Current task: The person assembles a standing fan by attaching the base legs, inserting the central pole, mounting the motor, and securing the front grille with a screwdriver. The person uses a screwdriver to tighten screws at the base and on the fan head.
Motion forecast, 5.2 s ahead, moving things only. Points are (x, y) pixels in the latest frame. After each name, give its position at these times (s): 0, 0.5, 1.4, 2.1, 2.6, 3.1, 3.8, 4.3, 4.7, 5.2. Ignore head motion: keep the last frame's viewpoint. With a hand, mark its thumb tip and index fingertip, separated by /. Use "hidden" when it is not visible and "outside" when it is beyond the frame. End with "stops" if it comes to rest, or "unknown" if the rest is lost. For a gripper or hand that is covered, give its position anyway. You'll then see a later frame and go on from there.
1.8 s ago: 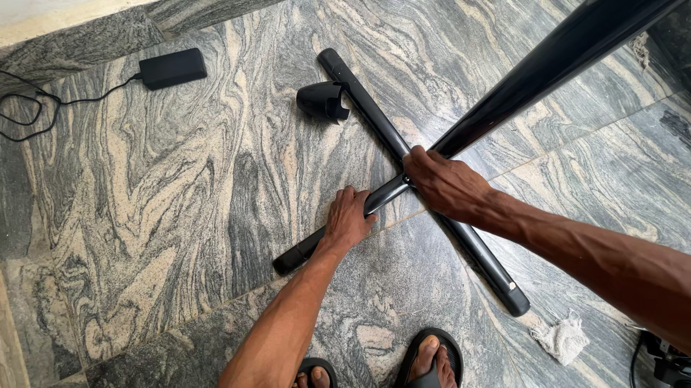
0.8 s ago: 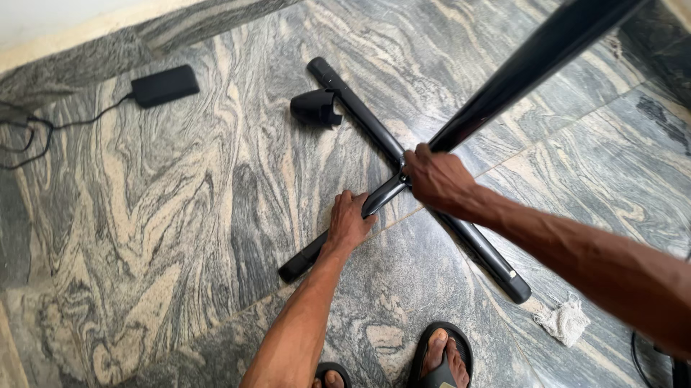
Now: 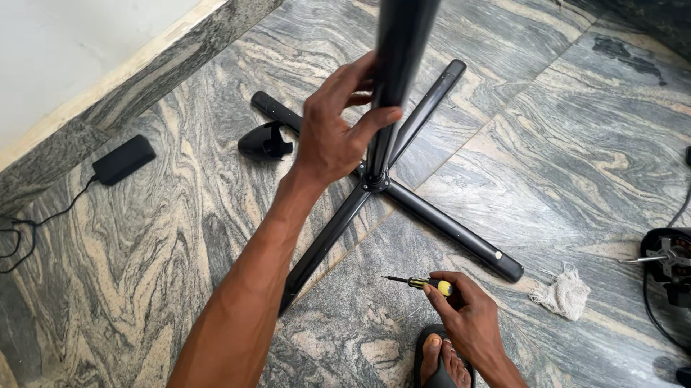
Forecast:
yellow and black screwdriver: (423, 283) (461, 222) (429, 139) (430, 140) (425, 141) (411, 141) hidden hidden hidden hidden
left hand: (398, 112)/(387, 56) (396, 127)/(381, 71) (439, 131)/(421, 99) (440, 134)/(422, 105) (445, 132)/(428, 101) (445, 136)/(427, 100) (440, 137)/(424, 101) (444, 138)/(428, 100) stops
right hand: (429, 289)/(436, 278) (461, 230)/(469, 219) (428, 138)/(425, 127) (429, 140)/(426, 128) (414, 147)/(423, 143) (410, 145)/(392, 142) (409, 140)/(406, 139) (405, 133)/(402, 136) (402, 138)/(393, 130) (409, 138)/(390, 122)

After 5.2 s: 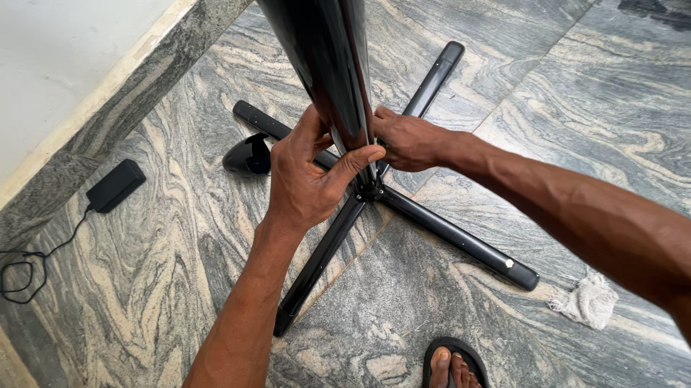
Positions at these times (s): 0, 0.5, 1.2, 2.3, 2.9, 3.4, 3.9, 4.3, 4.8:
yellow and black screwdriver: hidden hidden hidden (383, 140) (382, 141) (392, 140) (393, 144) (394, 147) (398, 149)
left hand: (378, 154)/(358, 111) (376, 154)/(358, 113) (338, 130)/(334, 118) (377, 151)/(387, 137) (390, 154)/(393, 145) (386, 153)/(386, 150) (401, 138)/(395, 143) (408, 137)/(401, 142) (406, 145)/(404, 144)
right hand: (372, 143)/(352, 127) (364, 139)/(369, 135) (375, 140)/(374, 142) (373, 151)/(374, 144) (375, 152)/(379, 144) (379, 142)/(387, 141) (376, 168)/(395, 168) (385, 151)/(404, 151) (387, 148)/(402, 151)

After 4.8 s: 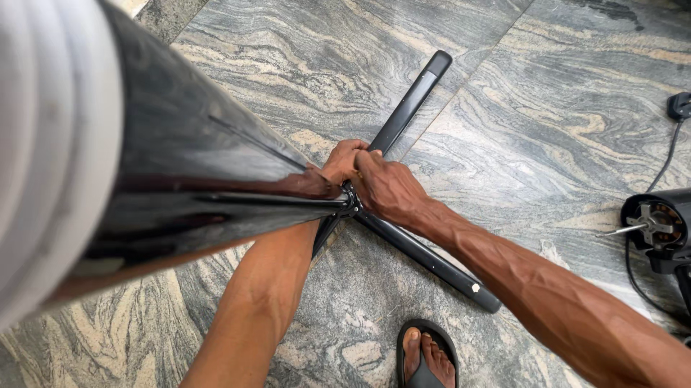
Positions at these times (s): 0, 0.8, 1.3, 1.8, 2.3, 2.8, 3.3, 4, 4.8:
yellow and black screwdriver: (362, 173) (368, 174) (428, 199) (454, 227) (459, 235) (460, 235) (451, 229) (374, 183) (364, 190)
left hand: (375, 157)/(373, 156) (368, 167)/(365, 165) (375, 185)/(360, 173) (306, 184)/(308, 162) (304, 231)/(292, 196) (306, 225)/(296, 205) (318, 229)/(310, 217) (360, 226)/(339, 210) (359, 229)/(344, 218)
right hand: (351, 174)/(367, 175) (355, 171)/(371, 172) (429, 187)/(436, 197) (456, 224)/(462, 223) (461, 229)/(466, 229) (463, 232)/(468, 231) (451, 231)/(454, 225) (371, 191)/(368, 184) (379, 197)/(361, 195)

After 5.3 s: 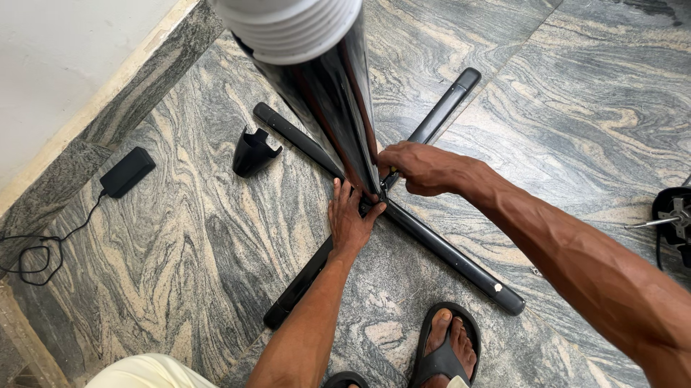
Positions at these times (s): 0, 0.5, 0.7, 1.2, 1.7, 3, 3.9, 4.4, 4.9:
yellow and black screwdriver: (391, 175) hidden hidden hidden hidden (462, 190) hidden hidden (454, 218)
black notched cone base cover: (254, 153) (254, 153) (254, 153) (254, 153) (254, 153) (241, 146) hidden hidden hidden
left hand: (387, 208)/(366, 186) (389, 207)/(368, 183) (390, 206)/(367, 179) (389, 206)/(368, 177) (390, 205)/(367, 178) (277, 156)/(227, 143) unknown
right hand: (406, 173)/(391, 177) (388, 152)/(373, 140) (406, 169)/(397, 175) (404, 170)/(395, 174) (395, 162)/(395, 160) (469, 203)/(481, 196) unknown

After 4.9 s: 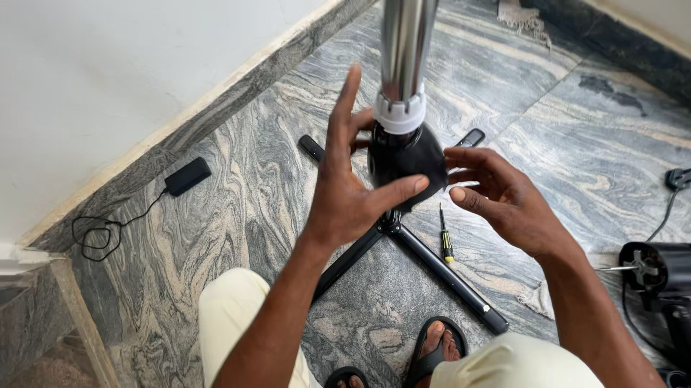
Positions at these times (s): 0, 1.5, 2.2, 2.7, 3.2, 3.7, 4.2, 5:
black notched cone base cover: (407, 162) (413, 233) stops
black threaded ring nut: hidden outside outside outside outside outside (570, 327) outside
left hand: (421, 187)/(347, 86) (412, 273)/(406, 250) (474, 283)/(483, 269) outside outside outside (555, 338)/(562, 308) (632, 355)/(581, 256)
right hand: (452, 194)/(448, 158) (530, 321)/(530, 318) (669, 372)/outside outside outside outside outside unknown

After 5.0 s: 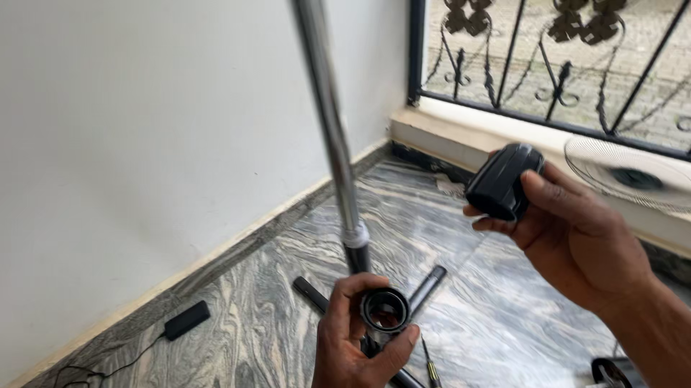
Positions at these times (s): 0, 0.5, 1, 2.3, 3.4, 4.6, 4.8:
black threaded ring nut: (384, 310) (243, 143) (244, 134) (295, 317) (308, 365) outside outside
glossy black pole locking collar: (503, 181) outside outside (334, 295) (342, 296) (340, 289) (347, 288)
chrome telescopic fan pole: (327, 113) (327, 113) (327, 113) (322, 230) (358, 250) (334, 262) (339, 261)
left hand: (410, 329)/(383, 287) (323, 149)/(302, 122) (318, 139)/(302, 112) (344, 333)/(336, 295) (346, 361)/(327, 355) (335, 263)/(343, 239) (339, 269)/(349, 247)
right hand: (533, 177)/(500, 157) outside (323, 11)/outside (338, 194)/(345, 186) (348, 279)/(361, 261) (337, 301)/(347, 265) (335, 306)/(353, 264)

